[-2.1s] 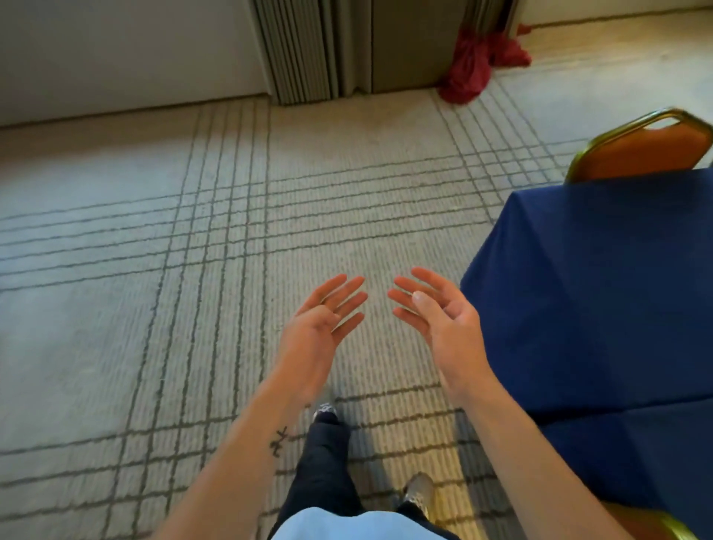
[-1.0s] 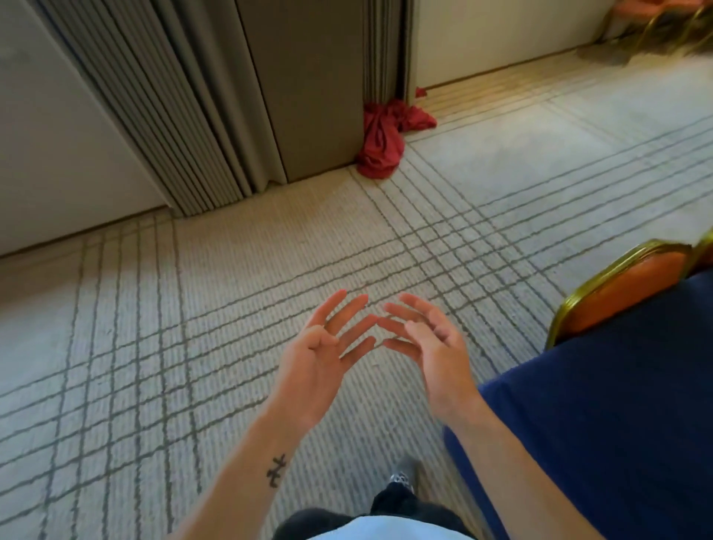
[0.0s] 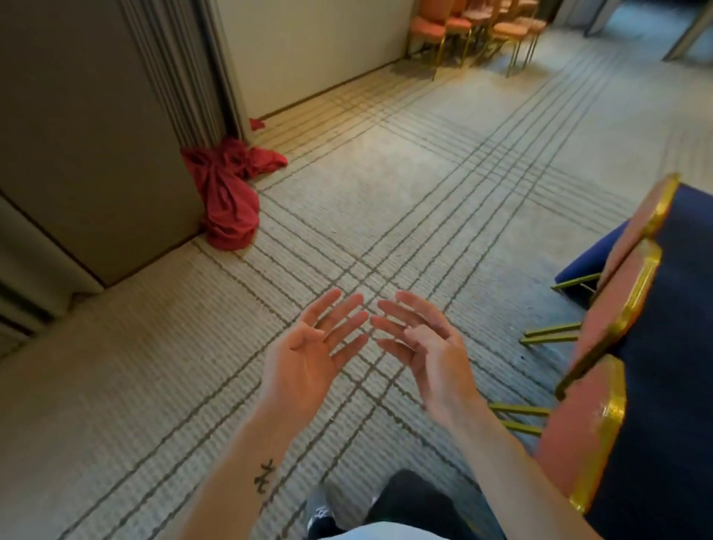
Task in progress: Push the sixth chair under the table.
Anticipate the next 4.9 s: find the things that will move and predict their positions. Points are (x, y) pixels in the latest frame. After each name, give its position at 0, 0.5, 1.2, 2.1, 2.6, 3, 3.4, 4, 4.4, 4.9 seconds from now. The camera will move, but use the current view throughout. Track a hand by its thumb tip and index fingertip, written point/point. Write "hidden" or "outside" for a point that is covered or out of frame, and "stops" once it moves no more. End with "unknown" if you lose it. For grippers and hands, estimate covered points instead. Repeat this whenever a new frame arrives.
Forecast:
left hand: (324, 333)/(341, 297) (373, 183)/(384, 172) (380, 87)/(390, 82) (411, 21)/(417, 23) (421, 5)/(427, 8) outside outside outside outside outside
right hand: (407, 328)/(396, 299) (428, 192)/(420, 170) (423, 100)/(417, 87) (441, 34)/(438, 29) (445, 16)/(442, 12) outside outside outside outside outside

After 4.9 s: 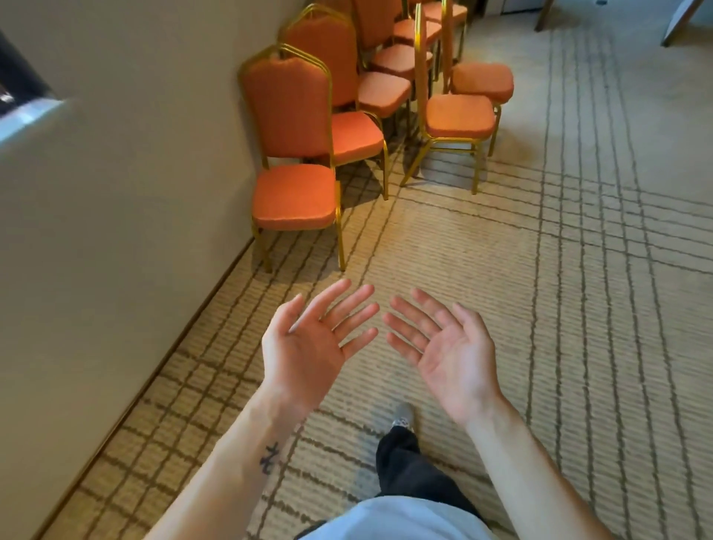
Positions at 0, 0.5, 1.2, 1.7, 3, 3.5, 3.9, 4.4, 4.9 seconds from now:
orange padded chair with gold frame: (295, 156) (295, 156) (295, 156) (295, 156) (295, 156) (295, 156) (295, 156) (295, 156) (284, 193)
left hand: (309, 294)/(350, 285) (344, 139)/(370, 139) (340, 45)/(359, 50) (337, 22)/(351, 25) (273, 27)/(278, 31) (273, 39)/(274, 46) (275, 46)/(275, 53) (265, 45)/(262, 46) (257, 51)/(249, 50)
right hand: (453, 306)/(413, 299) (437, 142)/(411, 147) (408, 39)/(390, 48) (394, 12)/(379, 20) (291, 6)/(284, 15) (279, 25)/(274, 29) (280, 30)/(275, 42) (260, 25)/(259, 37) (236, 27)/(239, 42)

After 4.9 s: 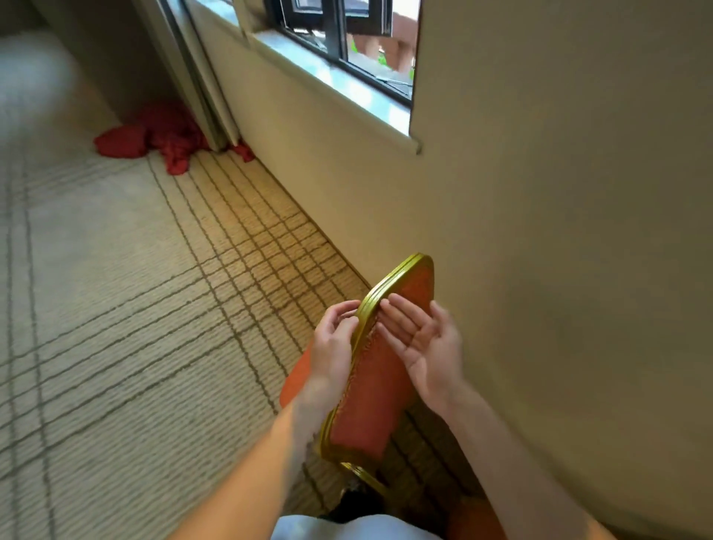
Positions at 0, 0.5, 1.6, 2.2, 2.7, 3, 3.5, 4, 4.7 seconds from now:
orange padded chair with gold frame: (370, 384) (354, 361) (340, 322) (326, 317) (312, 322) (311, 316) (287, 292) (239, 246) (191, 215)
left hand: (354, 320)/(362, 308) (329, 282)/(314, 261) (305, 213)/(299, 202) (283, 210)/(275, 213) (250, 225)/(246, 224) (239, 218)/(230, 218) (196, 191)/(183, 195) (153, 148)/(138, 149) (86, 115)/(75, 118)
right hand: (428, 303)/(389, 299) (369, 247)/(345, 244) (319, 209)/(318, 190) (298, 201)/(313, 198) (272, 209)/(287, 206) (265, 202)/(279, 201) (220, 174)/(238, 174) (174, 128)/(190, 123) (102, 102)/(115, 93)

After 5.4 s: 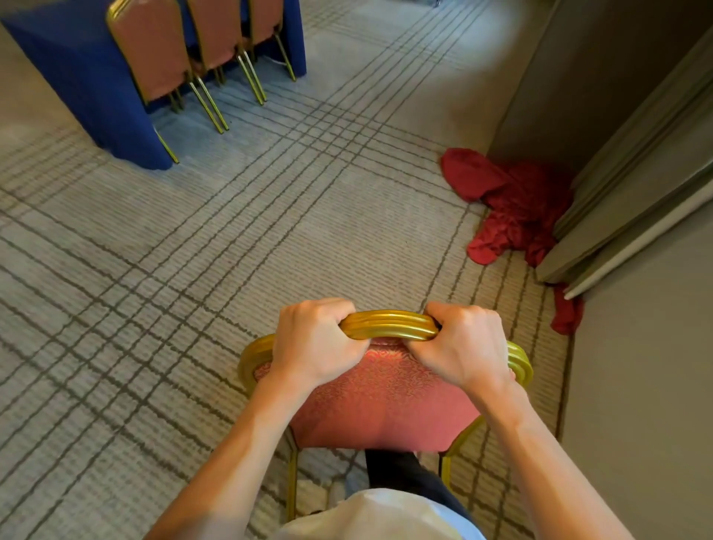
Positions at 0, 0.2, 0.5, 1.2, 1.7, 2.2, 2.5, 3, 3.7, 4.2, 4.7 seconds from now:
orange padded chair with gold frame: (382, 401) (375, 312) (369, 217) (322, 100) (324, 56) (337, 11) (333, 2) outside outside outside outside
left hand: (360, 326)/(336, 334) (356, 256)/(338, 255) (351, 176)/(332, 171) (311, 76)/(296, 69) (318, 35)/(307, 28) outside outside outside outside outside outside
right hand: (413, 331)/(444, 337) (397, 258)/(425, 260) (381, 178)/(409, 175) (332, 74)/(352, 70) (338, 43)/(352, 40) outside outside outside outside outside outside

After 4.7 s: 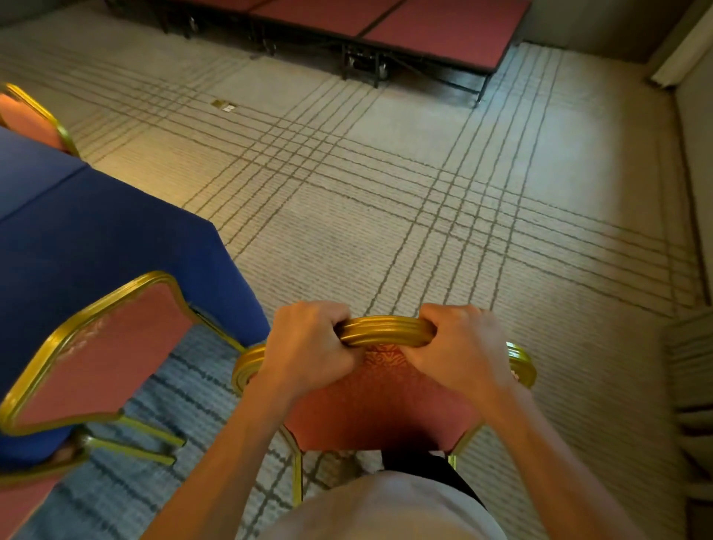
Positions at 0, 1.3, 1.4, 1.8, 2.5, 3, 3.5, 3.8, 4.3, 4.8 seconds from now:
orange padded chair with gold frame: (381, 401) (284, 95) (278, 85) (261, 57) (218, 24) outside outside outside outside outside
left hand: (357, 338)/(335, 342) (269, 81)/(256, 76) (264, 73)/(252, 67) (248, 47)/(239, 40) (201, 18)/(192, 13) outside outside outside outside outside
right hand: (401, 336)/(432, 341) (289, 79)/(302, 67) (283, 72)/(295, 59) (263, 47)/(273, 39) (214, 15)/(224, 11) outside outside outside outside outside

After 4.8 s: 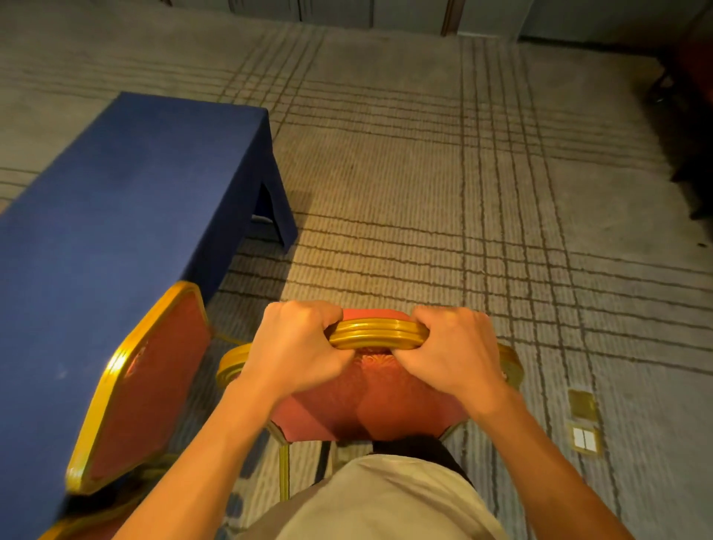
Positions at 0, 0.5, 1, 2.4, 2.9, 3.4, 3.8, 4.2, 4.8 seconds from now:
orange padded chair with gold frame: (368, 397) (363, 233) (303, 169) (202, 105) (181, 111) (193, 119) (212, 133) (226, 138) (225, 154)
left hand: (349, 342)/(326, 342) (334, 210)/(317, 210) (277, 162)/(261, 158) (180, 119)/(165, 110) (161, 121)/(157, 126) (175, 127)/(171, 129) (201, 136)/(193, 140) (222, 132)/(215, 143) (226, 150)/(215, 157)
right hand: (396, 339)/(424, 341) (370, 199)/(388, 195) (306, 148)/(320, 137) (187, 96)/(198, 89) (169, 99)/(178, 93) (189, 115)/(193, 101) (210, 131)/(209, 126) (219, 132)/(224, 138) (227, 150)/(219, 155)

